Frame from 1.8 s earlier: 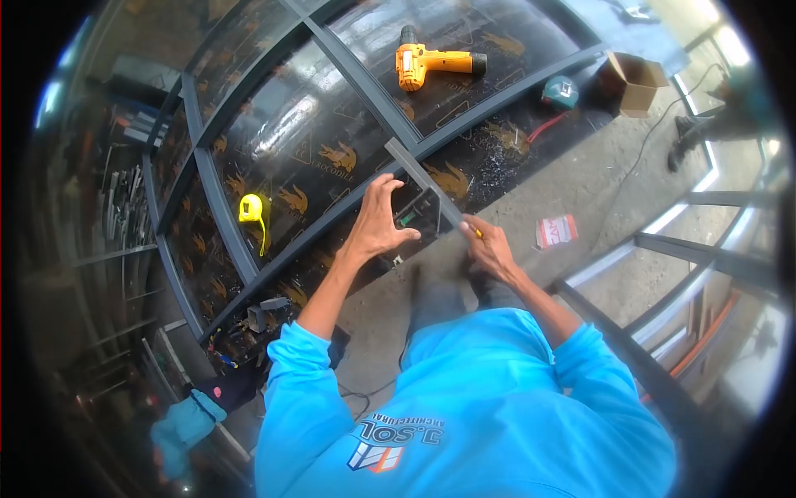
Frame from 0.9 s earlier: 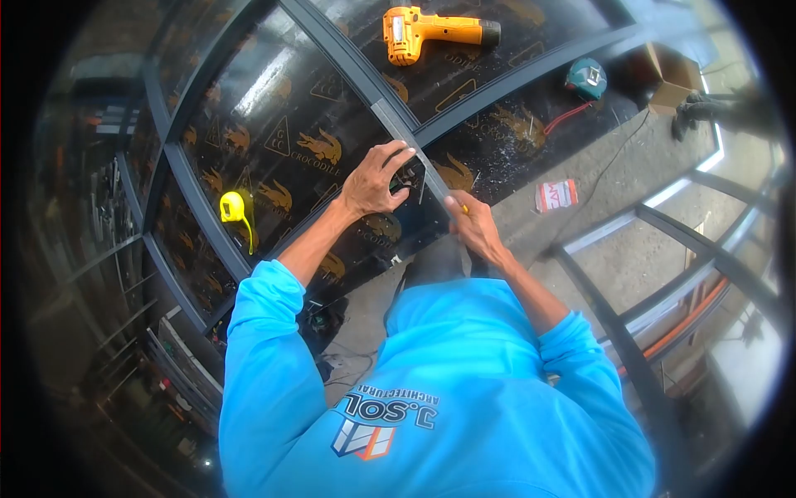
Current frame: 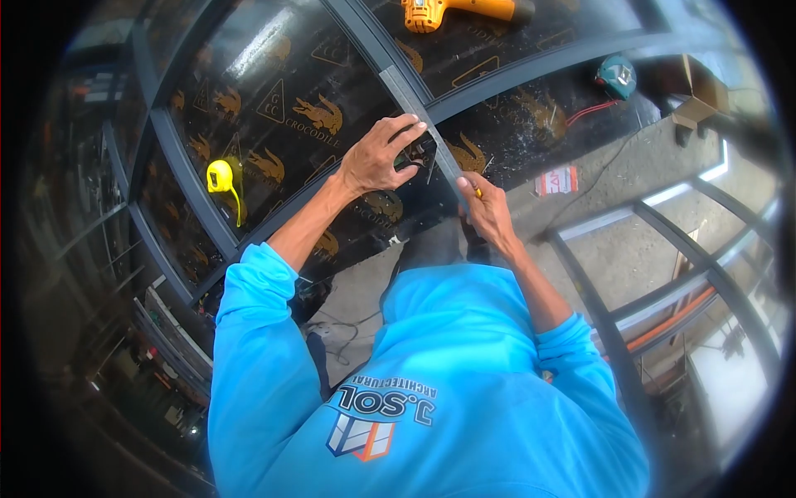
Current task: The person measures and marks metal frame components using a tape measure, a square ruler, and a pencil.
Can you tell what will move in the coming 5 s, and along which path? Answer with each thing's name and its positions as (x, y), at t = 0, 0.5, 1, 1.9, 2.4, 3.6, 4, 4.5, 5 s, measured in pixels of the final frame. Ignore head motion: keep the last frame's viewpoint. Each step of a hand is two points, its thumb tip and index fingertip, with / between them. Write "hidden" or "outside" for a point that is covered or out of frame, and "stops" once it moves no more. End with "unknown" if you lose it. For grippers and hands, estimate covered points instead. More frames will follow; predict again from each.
metal combination square ruler: (429, 129) (429, 130) (429, 128) (434, 139) (433, 140) (437, 146) (423, 139) (417, 142) (417, 140)
yellow pencil: (478, 192) (477, 192) (478, 192) (522, 170) (467, 145) (486, 177) (462, 199) (457, 201) (463, 198)
left hand: (408, 165)/(425, 127) (409, 165)/(425, 127) (411, 165)/(425, 127) (407, 164)/(423, 128) (407, 165)/(424, 127) (408, 163)/(422, 129) (401, 170)/(412, 133) stops
right hand: (461, 181)/(456, 179) (460, 179)/(456, 182) (460, 178)/(455, 180) (498, 156)/(494, 157) (462, 140)/(452, 131) (477, 171)/(474, 163) (450, 194)/(453, 175) (445, 198)/(448, 179) (451, 193)/(456, 170)

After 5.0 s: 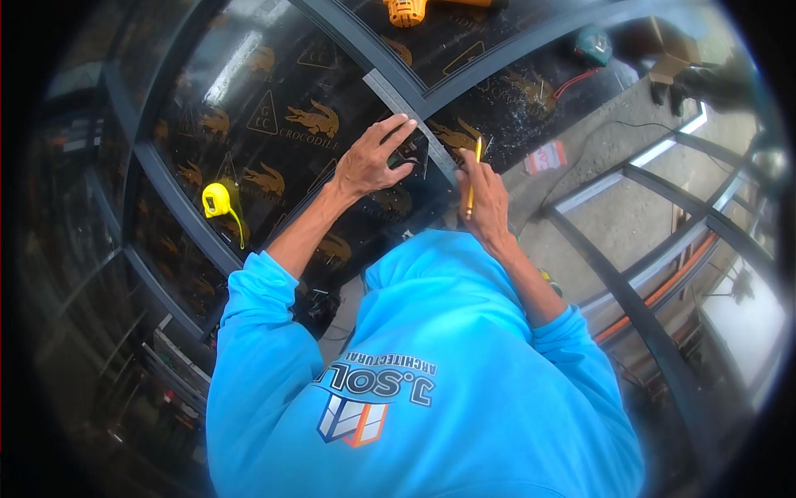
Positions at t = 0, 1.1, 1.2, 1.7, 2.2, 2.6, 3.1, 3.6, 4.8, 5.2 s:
metal combination square ruler: (420, 128) (427, 139) (428, 140) (428, 139) (428, 137) (429, 138) (427, 132) hidden (487, 347) (490, 352)
yellow pencil: (474, 178) (465, 143) (465, 143) (458, 128) (462, 127) (459, 118) (479, 166) (521, 229) hidden hidden
right hand: (461, 175)/(463, 152) (450, 137)/(442, 124) (449, 136)/(440, 124) (443, 125)/(432, 115) (446, 123)/(432, 116) (447, 119)/(434, 112) (467, 175)/(474, 154) (515, 240)/(518, 227) (482, 343)/(473, 340) (491, 347)/(481, 344)

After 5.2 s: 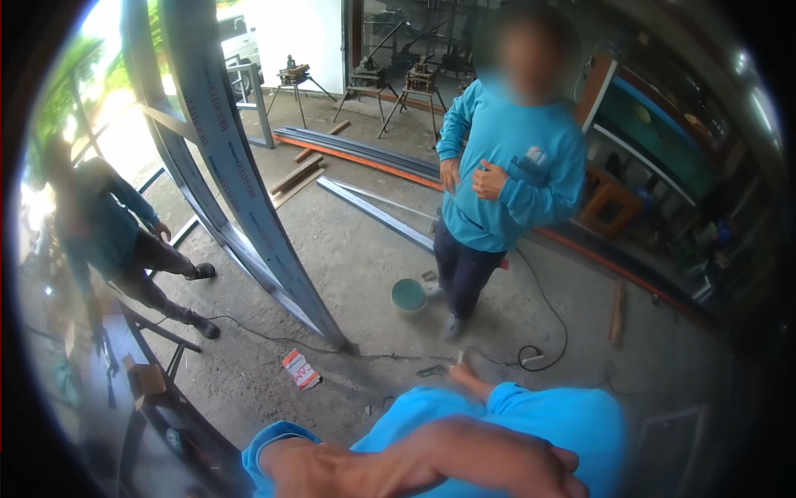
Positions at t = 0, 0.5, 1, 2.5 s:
metal combination square ruler: (458, 360) (457, 363) hidden outside
right hand: (450, 365)/(455, 374) (452, 371)/(456, 376) (440, 369)/(449, 371) outside

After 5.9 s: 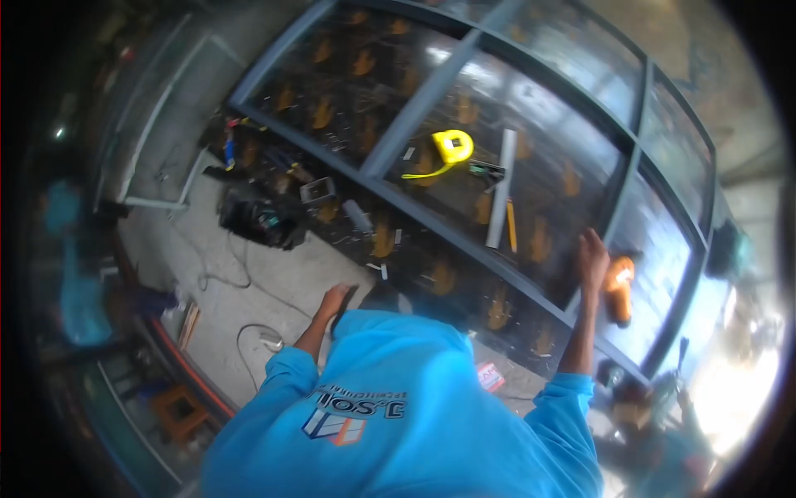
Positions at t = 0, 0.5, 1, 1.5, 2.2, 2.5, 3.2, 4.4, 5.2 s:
yellow tape measure: (453, 147) (453, 147) (342, 243) (340, 235) (447, 238) (454, 241) (459, 242) (464, 261) (464, 261)
left hand: (350, 287)/(344, 285) (315, 213)/(321, 211) (279, 213)/(309, 201) (275, 163)/(284, 159) (235, 98)/(238, 100) (236, 98)/(237, 99) (236, 94)/(240, 94) (378, 171)/(361, 167) (377, 167)/(361, 167)
right hand: (581, 239)/(588, 228) (442, 150)/(461, 122) (296, 193)/(318, 180) (303, 194)/(311, 189) (446, 239)/(446, 241) (440, 224)/(441, 229) (439, 215)/(443, 224) (437, 213)/(440, 219) (434, 214)/(439, 217)

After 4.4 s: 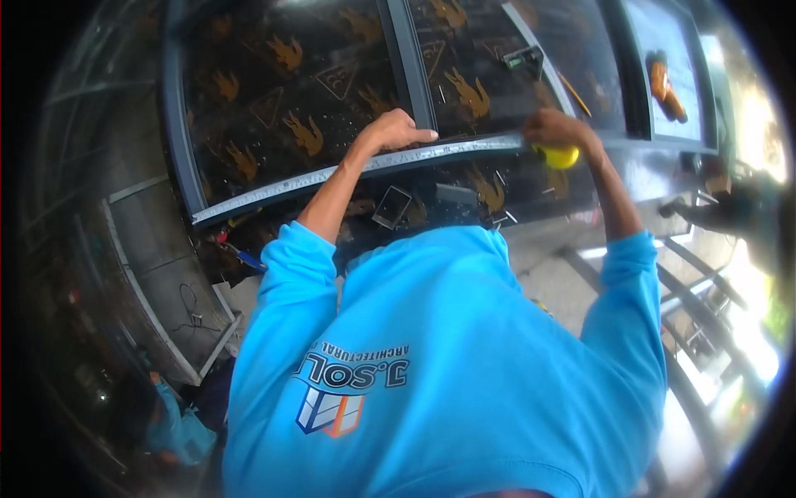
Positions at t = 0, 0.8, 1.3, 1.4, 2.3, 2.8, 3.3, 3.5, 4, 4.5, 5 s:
yellow tape measure: (558, 153) (559, 154) (559, 153) (559, 153) (559, 153) (559, 153) (564, 166) (557, 172) (567, 157) (560, 159) (559, 161)
left hand: (438, 139)/(408, 147) (436, 136)/(412, 148) (434, 134)/(417, 148) (434, 133)/(418, 147) (430, 135)/(415, 149) (405, 149)/(396, 139) (404, 146)/(395, 142) (388, 118)/(376, 114) (417, 62)/(377, 54) (410, 17)/outside (409, 19)/outside
right hand: (530, 135)/(530, 137) (531, 139)/(528, 136) (530, 137)/(528, 134) (530, 137)/(528, 135) (530, 137)/(528, 135) (532, 137)/(528, 136) (534, 155)/(537, 158) (527, 166)/(528, 168) (540, 150)/(537, 150) (533, 143)/(531, 144) (534, 143)/(532, 144)

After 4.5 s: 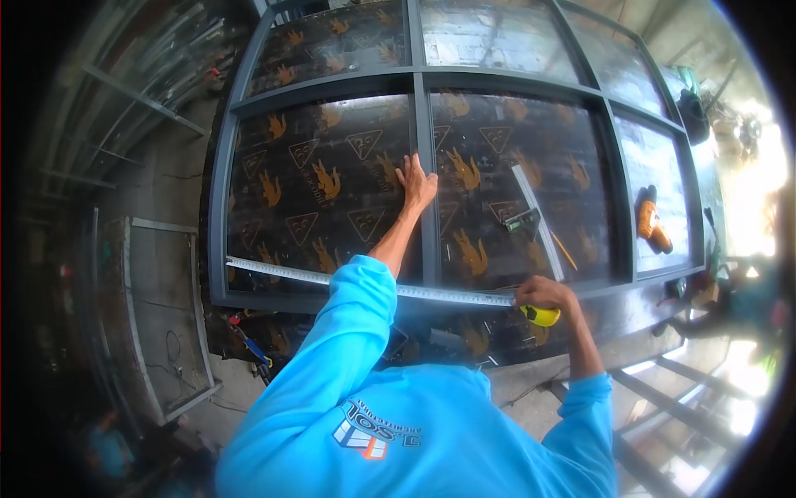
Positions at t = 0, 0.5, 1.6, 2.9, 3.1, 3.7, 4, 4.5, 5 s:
left hand: (433, 175)/(412, 151) (433, 177)/(414, 151) (323, 299)/(322, 300) (412, 296)/(405, 289) (408, 296)/(404, 288) (405, 295)/(408, 288) (407, 295)/(410, 287) (436, 288)/(415, 290) (436, 295)/(418, 295)

